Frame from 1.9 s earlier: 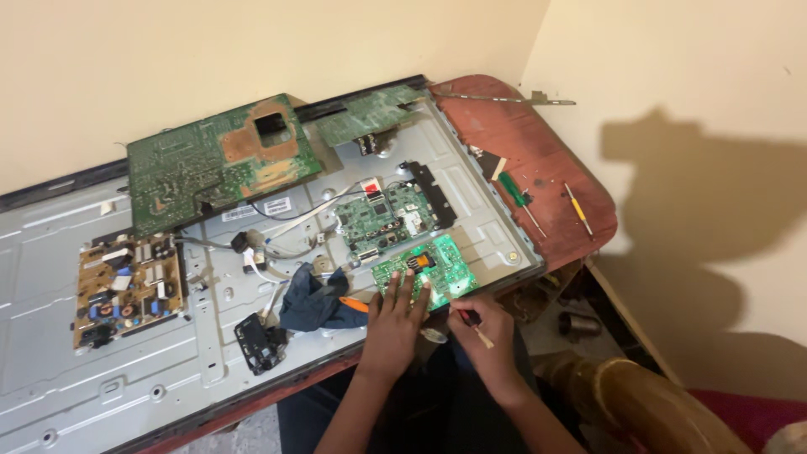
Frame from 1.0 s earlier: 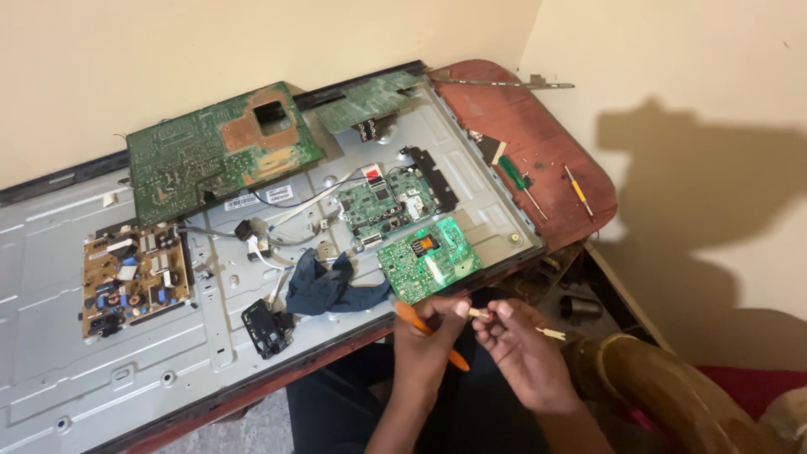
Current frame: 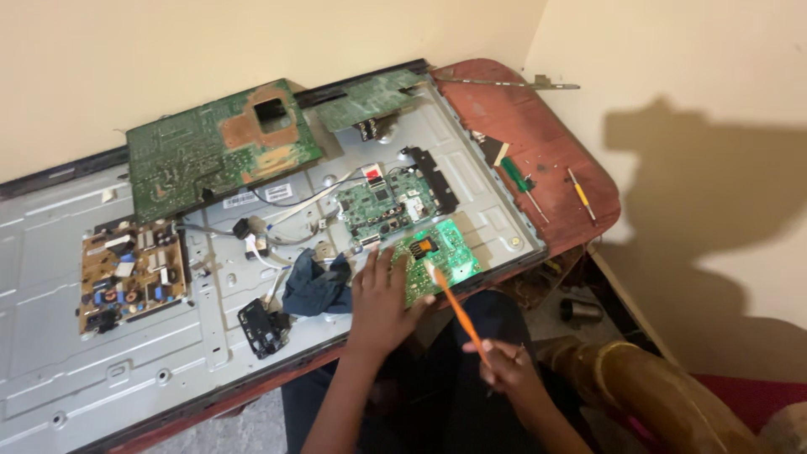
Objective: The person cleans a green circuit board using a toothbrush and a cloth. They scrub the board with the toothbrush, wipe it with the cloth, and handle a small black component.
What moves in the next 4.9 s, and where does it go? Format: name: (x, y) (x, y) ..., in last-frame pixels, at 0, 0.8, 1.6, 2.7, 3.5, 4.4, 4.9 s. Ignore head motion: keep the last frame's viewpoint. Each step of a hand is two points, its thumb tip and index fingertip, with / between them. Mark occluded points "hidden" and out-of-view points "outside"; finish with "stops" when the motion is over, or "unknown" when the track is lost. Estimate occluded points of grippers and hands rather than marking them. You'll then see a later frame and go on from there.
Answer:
orange toothbrush: (465, 323) (505, 314) (491, 319) (471, 318) (481, 317) (486, 311) (459, 288)
right hand: (491, 343)/(472, 348) (511, 337)/(494, 347) (518, 331)/(502, 344) (499, 338)/(488, 344) (513, 337)/(500, 351) (507, 328)/(494, 324) (483, 304)/(471, 288)

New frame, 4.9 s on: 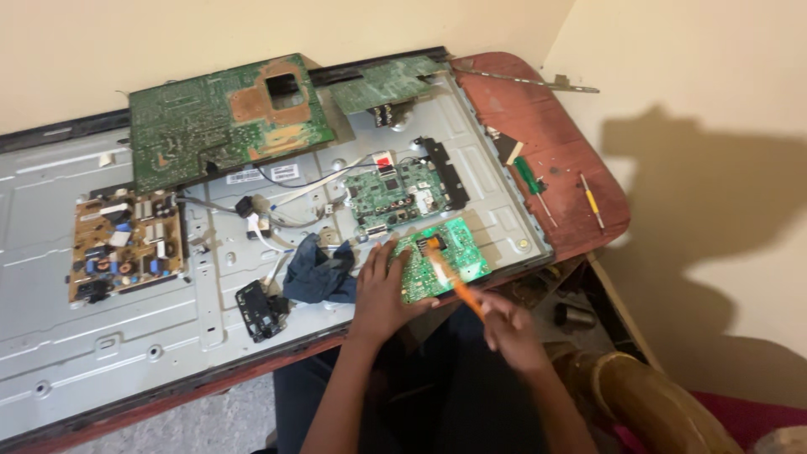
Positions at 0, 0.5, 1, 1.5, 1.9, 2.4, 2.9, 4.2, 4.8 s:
orange toothbrush: (464, 293) (490, 275) (493, 275) (499, 302) (449, 317) (486, 327) (460, 304) (447, 282) (432, 281)
left hand: (434, 305)/(404, 249) (434, 305)/(404, 250) (433, 304)/(403, 248) (432, 302)/(400, 249) (432, 303)/(403, 249) (425, 303)/(386, 241) (423, 302)/(381, 237) (432, 309)/(382, 237) (431, 308)/(375, 238)
right hand: (488, 310)/(475, 293) (499, 291)/(489, 277) (504, 284)/(496, 271) (511, 323)/(500, 311) (481, 324)/(473, 314) (504, 345)/(496, 345) (476, 328)/(474, 325) (466, 294)/(458, 292) (458, 288)/(446, 269)

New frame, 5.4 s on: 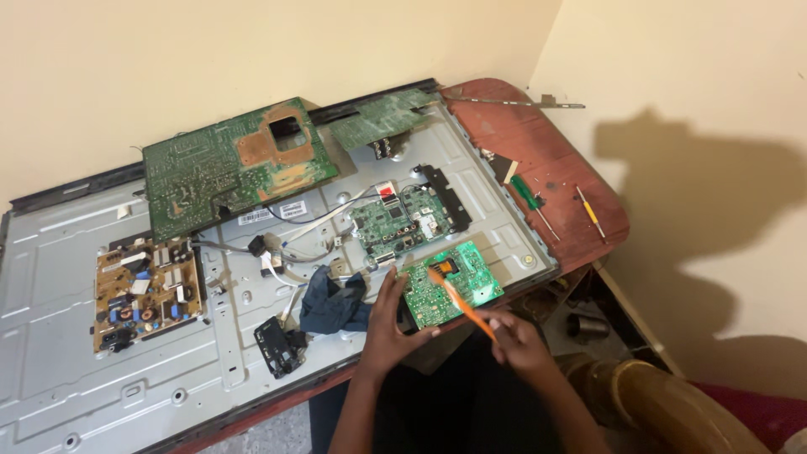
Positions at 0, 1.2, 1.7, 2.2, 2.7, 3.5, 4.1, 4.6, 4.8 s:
orange toothbrush: (470, 313) (486, 346) (480, 337) (463, 309) (497, 357) (494, 331) (502, 292) (480, 291) (480, 287)
left hand: (438, 333)/(404, 272) (435, 334)/(399, 273) (430, 329)/(401, 277) (432, 327)/(402, 276) (434, 325)/(403, 274) (436, 324)/(405, 274) (435, 325)/(402, 275) (429, 324)/(385, 264) (430, 325)/(384, 264)
right hand: (487, 329)/(472, 323) (512, 366)/(500, 353) (500, 355)/(491, 342) (480, 333)/(473, 307) (520, 380)/(513, 354) (513, 356)/(503, 342) (504, 311)/(495, 299) (499, 304)/(488, 289) (495, 301)/(485, 285)

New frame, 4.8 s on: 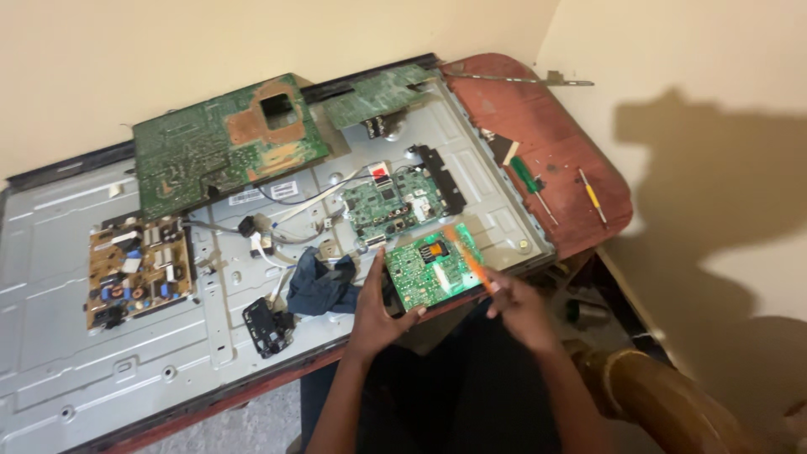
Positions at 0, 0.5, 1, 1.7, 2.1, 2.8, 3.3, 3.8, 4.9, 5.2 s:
orange toothbrush: (479, 272) (432, 301) (439, 299) (500, 306) (484, 322) (428, 347) (378, 303) (396, 257) (402, 255) (404, 255)
small black-handled metal scraper: hidden hidden hidden hidden hidden hidden (468, 327) (462, 279) hidden hidden
small bright green circuit board with orange transformer: (438, 265) (443, 263) (444, 267) (447, 266) (441, 261) (447, 256) (447, 256) (447, 244) (439, 243) (438, 245)
left hand: (424, 309)/(379, 246) (427, 314)/(370, 247) (428, 318)/(370, 246) (432, 314)/(391, 251) (428, 311)/(385, 249) (447, 324)/(450, 305) (397, 291)/(391, 283) (409, 244)/(399, 230) (416, 235)/(404, 232) (416, 235)/(404, 231)
right hand: (493, 287)/(484, 271) (461, 299)/(446, 285) (466, 303)/(456, 292) (515, 325)/(511, 329) (524, 335)/(520, 348) (472, 385)/(463, 371) (472, 331)/(464, 314) (452, 279)/(449, 265) (451, 259)/(447, 252) (448, 260)/(458, 254)

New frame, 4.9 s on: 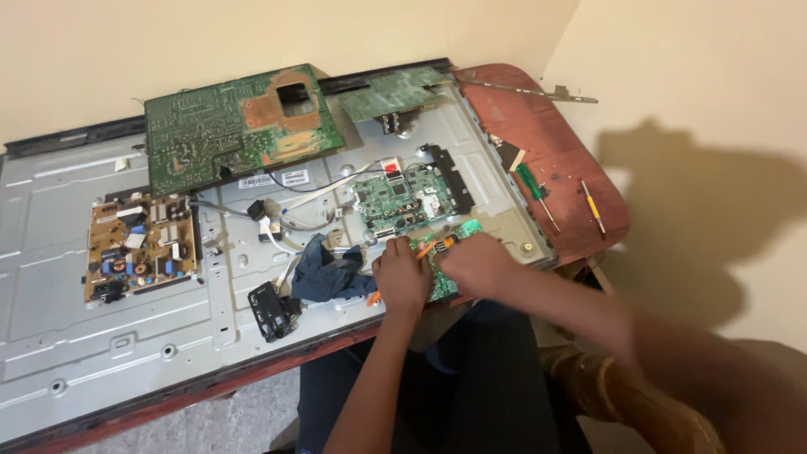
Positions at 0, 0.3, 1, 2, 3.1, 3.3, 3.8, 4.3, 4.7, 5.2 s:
small black-handled metal scraper: hidden hidden (493, 295) hidden hidden hidden (474, 271) hidden hidden hidden
right hand: (458, 275)/(455, 268) (453, 275)/(462, 269) (488, 273)/(477, 274) (480, 276)/(458, 261) (437, 285)/(442, 271) (440, 267)/(445, 265) (475, 272)/(464, 261) (481, 259)/(460, 255) (482, 262)/(462, 260) (467, 251)/(461, 251)

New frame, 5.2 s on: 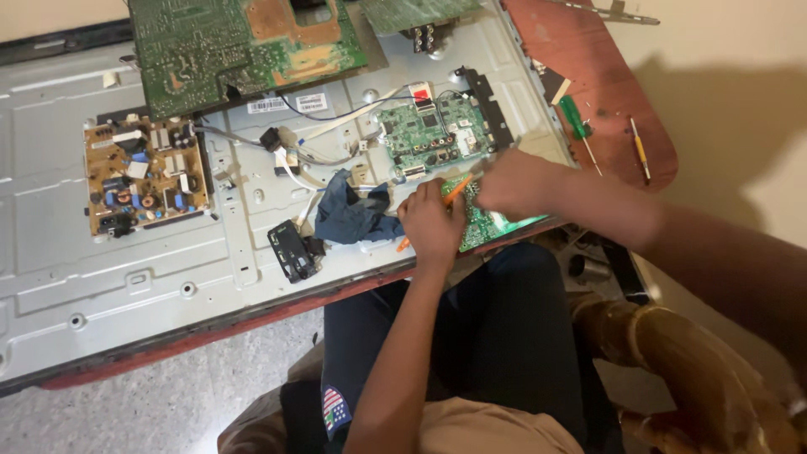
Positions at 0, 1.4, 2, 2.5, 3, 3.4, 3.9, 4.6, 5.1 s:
orange toothbrush: (436, 211) (433, 208) (432, 209) (429, 218) (435, 215) (429, 219) (432, 326) (414, 235) (426, 225)
small black-handled metal scraper: hidden hidden hidden hidden (546, 230) (509, 301) (475, 334) (515, 256) (539, 250)
left hand: (458, 197)/(441, 181) (453, 194)/(436, 180) (455, 194)/(438, 182) (453, 201)/(441, 183) (458, 200)/(442, 189) (437, 207)/(430, 187) (457, 303)/(460, 310) (464, 212)/(437, 199) (466, 212)/(440, 197)
right hand: (507, 202)/(499, 202) (493, 196)/(495, 193) (503, 204)/(505, 202) (485, 214)/(490, 211) (534, 223)/(525, 215) (508, 293)/(500, 272) (480, 344)/(473, 319) (499, 253)/(496, 237) (527, 248)/(531, 231)

